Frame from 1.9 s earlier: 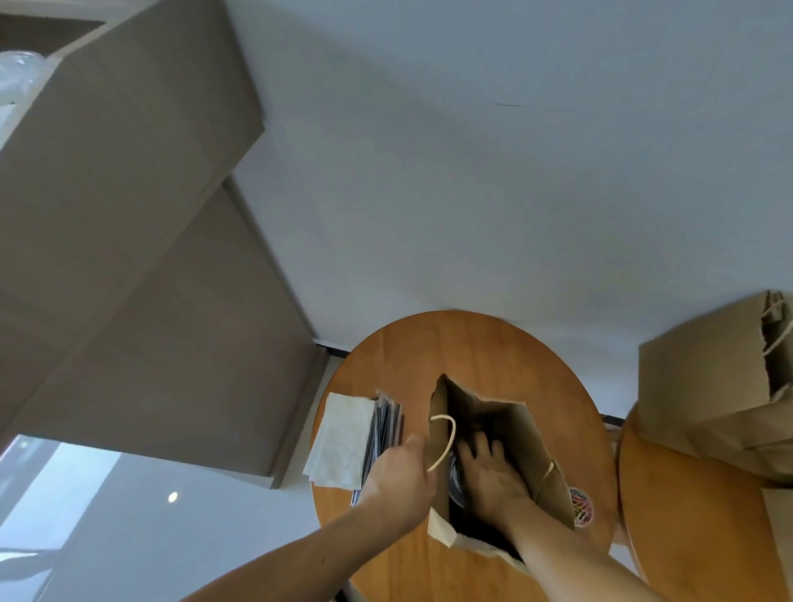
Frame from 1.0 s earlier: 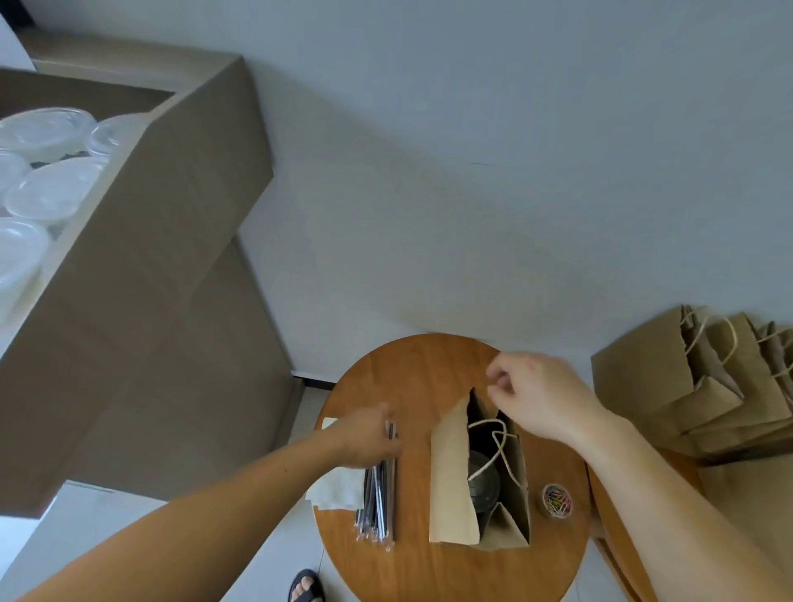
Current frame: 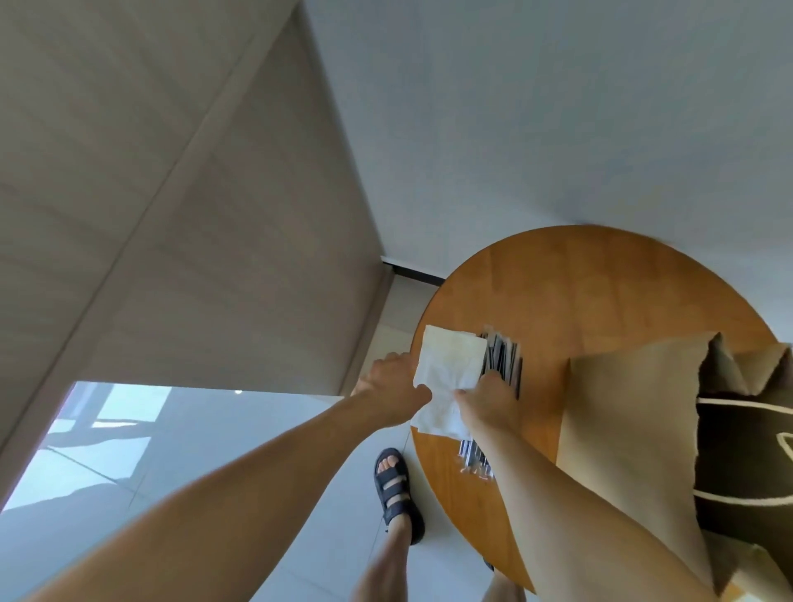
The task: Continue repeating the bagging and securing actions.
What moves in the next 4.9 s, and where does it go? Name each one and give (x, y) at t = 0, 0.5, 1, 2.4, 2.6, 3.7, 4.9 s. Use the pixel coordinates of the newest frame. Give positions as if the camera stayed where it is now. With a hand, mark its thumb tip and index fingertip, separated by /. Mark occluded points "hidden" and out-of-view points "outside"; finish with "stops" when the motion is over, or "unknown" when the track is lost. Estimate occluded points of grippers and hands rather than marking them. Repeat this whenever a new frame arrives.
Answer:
brown paper bag (first): (679, 465) (679, 465) (679, 465) (679, 465) (679, 465) (679, 465) (689, 493)
white paper napkin: (449, 381) (451, 381) (448, 382) (446, 385) (454, 369) outside (681, 422)
wrapped black straw: hidden hidden hidden (503, 403) (504, 379) outside (725, 445)
left hand: (424, 381)/(417, 368) (434, 375)/(423, 355) (431, 383)/(420, 362) (433, 369)/(439, 368) (443, 349)/(451, 344) outside (660, 435)/(658, 458)
right hand: (464, 392)/(474, 395) (473, 374)/(476, 396) (464, 384)/(472, 396) (494, 419)/(495, 427) (497, 398)/(498, 404) outside (717, 468)/(715, 457)

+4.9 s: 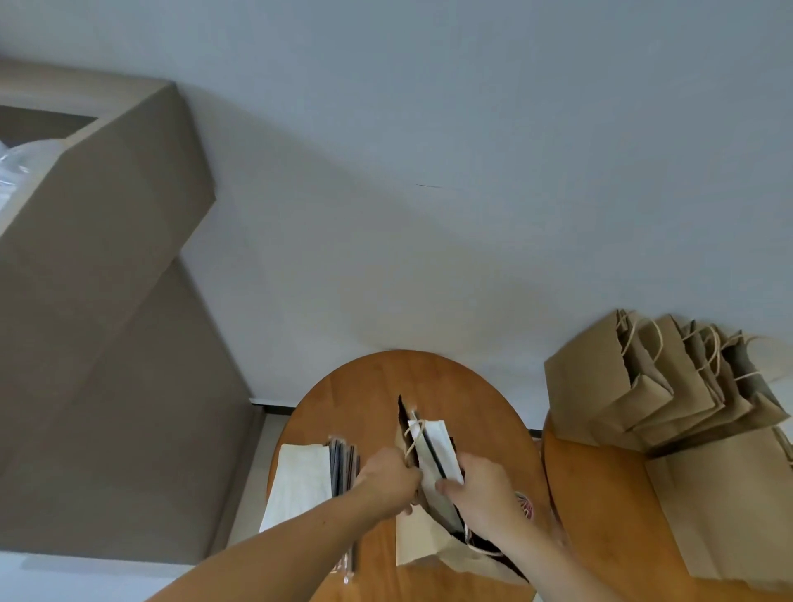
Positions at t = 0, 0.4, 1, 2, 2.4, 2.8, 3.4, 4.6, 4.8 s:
brown paper bag (first): (449, 511) (459, 494) (460, 493) (437, 487) (441, 498) (453, 493) (451, 485) (444, 482) (443, 488)
white paper napkin: (439, 465) (438, 492) (440, 496) hidden hidden hidden hidden hidden hidden
wrapped black straw: (439, 465) (438, 495) (433, 482) hidden hidden hidden hidden hidden hidden
white paper clip: hidden hidden hidden hidden hidden hidden (533, 499) (513, 457) (496, 472)
left hand: (410, 471)/(414, 487) (404, 481)/(407, 498) (416, 483)/(415, 495) (479, 523)/(465, 495) (426, 490)/(435, 479) (441, 476)/(443, 459) (427, 462)/(433, 453) (419, 453)/(417, 472) (425, 457)/(421, 478)
right hand: (437, 480)/(437, 475) (431, 496)/(431, 490) (433, 489)/(438, 475) (466, 459)/(443, 488) (475, 468)/(470, 428) (482, 461)/(478, 458) (540, 493)/(535, 493) (510, 458)/(515, 444) (494, 476)/(495, 469)

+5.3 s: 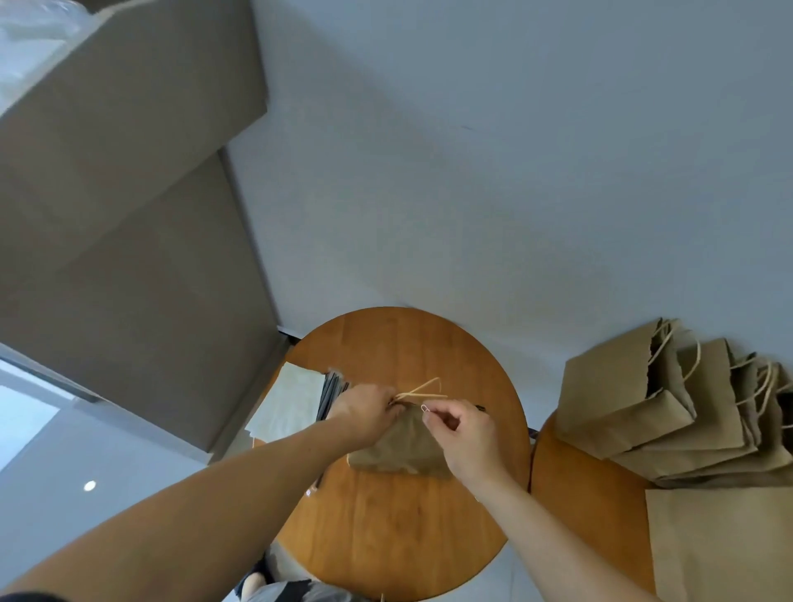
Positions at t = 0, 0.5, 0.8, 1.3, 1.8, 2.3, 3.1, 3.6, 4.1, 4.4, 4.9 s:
brown paper bag (first): (406, 442) (410, 440) (411, 443) (410, 439) (410, 437) (415, 437) (417, 439) (422, 438) (401, 427) (318, 380) outside
white paper clip: (425, 408) (421, 406) (421, 401) (421, 393) (418, 396) (420, 401) (422, 410) (421, 410) (401, 377) (324, 299) outside
left hand: (401, 400)/(395, 409) (403, 401)/(396, 412) (402, 401)/(402, 406) (404, 399)/(403, 408) (405, 394)/(405, 403) (406, 396)/(401, 404) (398, 416)/(396, 393) (359, 425)/(359, 430) (331, 389)/(333, 398) (223, 323)/(233, 340) outside
right hand: (428, 413)/(422, 407) (423, 408)/(419, 404) (430, 396)/(429, 407) (421, 392)/(419, 388) (421, 387)/(416, 384) (418, 395)/(411, 390) (449, 420)/(459, 404) (464, 427)/(468, 423) (463, 397)/(459, 406) (419, 329)/(419, 336) (69, 8)/(50, 18)

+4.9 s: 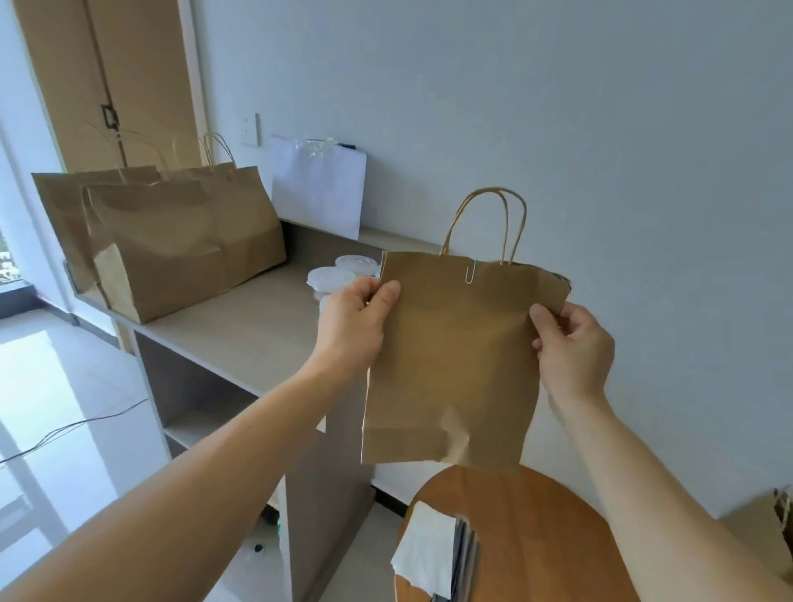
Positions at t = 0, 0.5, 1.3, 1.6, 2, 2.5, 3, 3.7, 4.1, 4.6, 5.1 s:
brown paper bag (first): (456, 360) (346, 205) (236, 220) (245, 233) (255, 231) (265, 226) stops
white paper clip: (471, 272) (344, 110) (237, 164) (242, 185) (253, 187) (260, 189) stops
brown paper bag (second): (756, 534) (756, 534) (756, 534) (756, 534) (756, 534) (756, 534) (756, 534) (756, 534) (763, 538) (776, 563) (772, 560)
left hand: (392, 284)/(391, 304) (263, 120)/(273, 144) (197, 176)/(189, 197) (213, 200)/(197, 214) (228, 208)/(208, 210) (237, 202)/(228, 196) (360, 231)/(349, 205) (605, 371)/(599, 343) (687, 462)/(678, 434) (702, 500)/(683, 477) (684, 512)/(662, 485)
right hand: (537, 305)/(539, 309) (416, 147)/(418, 147) (284, 176)/(279, 179) (280, 189)/(276, 194) (291, 190)/(286, 195) (288, 201)/(303, 199) (395, 237)/(411, 229) (645, 399)/(670, 394) (792, 530)/outside outside outside

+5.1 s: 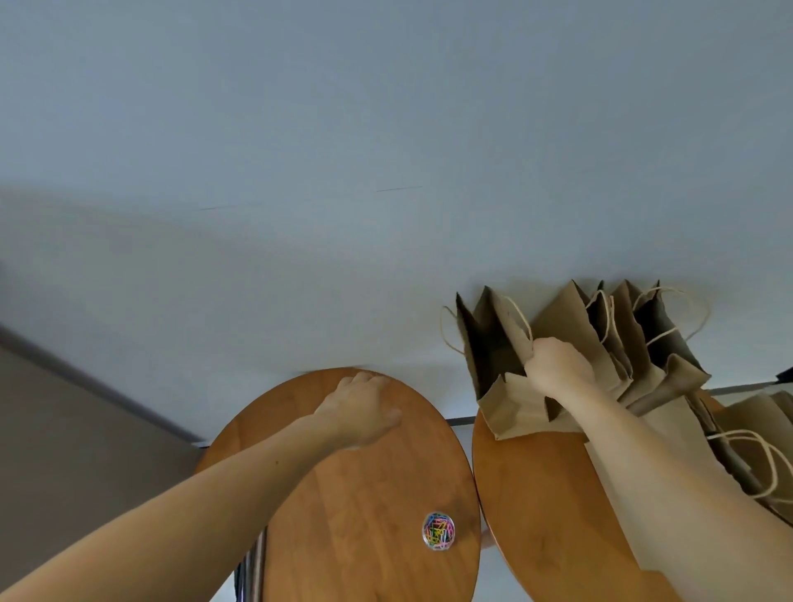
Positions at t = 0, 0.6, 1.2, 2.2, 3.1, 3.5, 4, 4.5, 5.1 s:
brown paper bag (second): (511, 369) (295, 449) (301, 522) (301, 530) stops
clear lidded plastic cup (second): outside outside outside outside outside outside outside outside (123, 366)
left hand: (400, 409)/(387, 373) (289, 453)/(284, 475) (276, 528)/(268, 562) (237, 556)/(247, 467) outside outside outside outside (93, 433)/(105, 358)
right hand: (534, 359)/(533, 364) (337, 455)/(336, 469) (330, 525)/(339, 527) (279, 490)/(314, 434) outside outside outside outside (56, 395)/(79, 278)

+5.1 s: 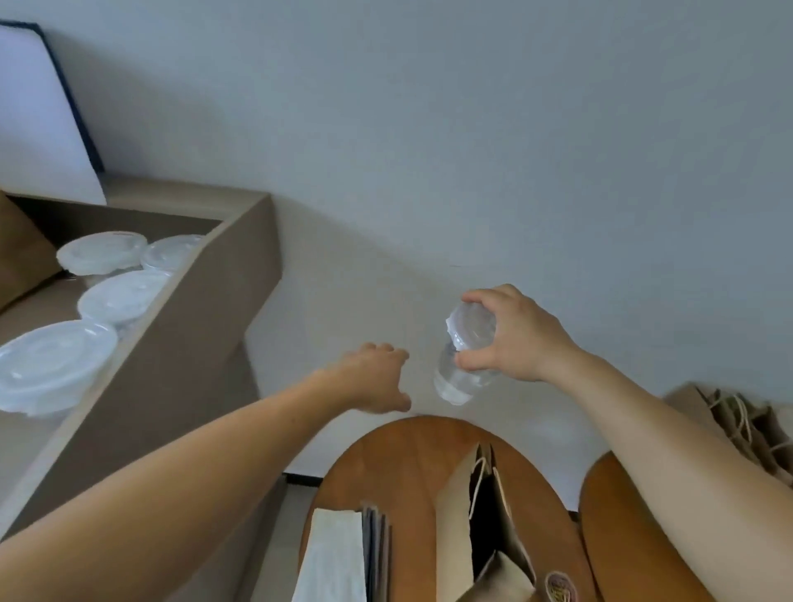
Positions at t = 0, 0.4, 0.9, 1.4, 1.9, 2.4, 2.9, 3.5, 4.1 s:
clear lidded plastic cup (second): (466, 353) (514, 417) (506, 455) (483, 533) (463, 539) (461, 552) (489, 530) hidden hidden
left hand: (409, 397)/(402, 349) (489, 528)/(467, 510) (445, 507)/(450, 530) (435, 509)/(443, 531) (437, 513)/(442, 534) (444, 509)/(445, 525) (463, 516)/(461, 527) (510, 560)/(488, 526) (531, 568)/(493, 528)
right hand: (453, 358)/(460, 293) (505, 420)/(522, 369) (503, 464)/(509, 406) (496, 565)/(459, 502) (469, 565)/(453, 504) (465, 567)/(451, 515) (491, 510)/(503, 506) (506, 501)/(497, 525) (502, 518)/(497, 522)

